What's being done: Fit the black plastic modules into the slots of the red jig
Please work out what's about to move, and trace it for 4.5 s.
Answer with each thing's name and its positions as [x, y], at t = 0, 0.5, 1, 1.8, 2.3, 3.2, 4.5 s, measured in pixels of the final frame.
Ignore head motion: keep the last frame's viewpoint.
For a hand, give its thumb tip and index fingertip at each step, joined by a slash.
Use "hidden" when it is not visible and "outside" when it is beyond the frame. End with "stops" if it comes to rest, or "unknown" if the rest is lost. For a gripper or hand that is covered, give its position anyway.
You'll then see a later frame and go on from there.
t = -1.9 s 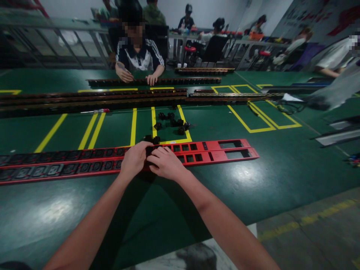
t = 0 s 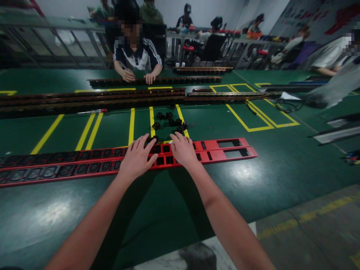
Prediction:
black plastic socket module: [156, 140] [160, 141] [159, 146] [157, 149] [159, 150] [162, 150] [161, 151]
black plastic socket module: [148, 140] [152, 138] [156, 139] stops
left hand: [156, 153]/[156, 140] [158, 156]/[161, 143] [157, 155]/[158, 143] [155, 152]/[156, 144] [159, 159]/[163, 148] [157, 159]/[161, 149] [158, 160]/[161, 145]
right hand: [172, 143]/[170, 135] [165, 148]/[161, 142] [164, 151]/[159, 140] [167, 146]/[166, 138] [168, 145]/[167, 139] [169, 142]/[166, 137] [164, 148]/[163, 145]

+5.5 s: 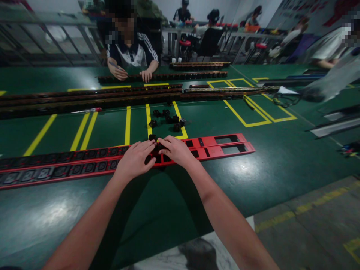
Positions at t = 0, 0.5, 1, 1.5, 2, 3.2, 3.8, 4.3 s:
black plastic socket module: [152, 137] [152, 137] [152, 137] [152, 137] [152, 137] [152, 137] [152, 137] [166, 140]
right hand: [159, 150]/[157, 139] [160, 146]/[157, 138] [164, 148]/[158, 141] [164, 148]/[158, 143] [162, 148]/[160, 144] [158, 149]/[155, 138] [158, 148]/[152, 140] [163, 142]/[162, 135]

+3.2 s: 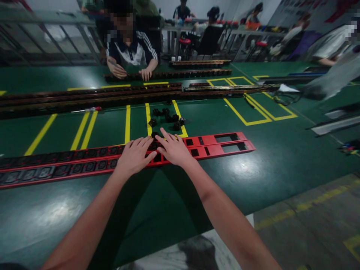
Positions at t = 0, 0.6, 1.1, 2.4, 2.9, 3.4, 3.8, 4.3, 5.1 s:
black plastic socket module: [155, 136] [155, 136] [165, 138] [167, 138] [171, 139] [168, 140] stops
right hand: [158, 148]/[155, 137] [158, 147]/[152, 138] [163, 141]/[162, 134] [167, 138]/[162, 139] [168, 139]/[167, 140] [170, 143]/[161, 134] [169, 143]/[164, 136] [168, 144]/[164, 136] [171, 146]/[164, 140]

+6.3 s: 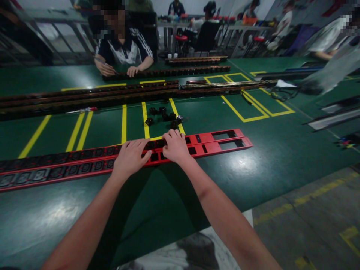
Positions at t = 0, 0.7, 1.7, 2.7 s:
right hand: [166, 145]/[163, 140] [166, 138]/[166, 140] [167, 138]/[166, 140] [140, 134]/[143, 135]

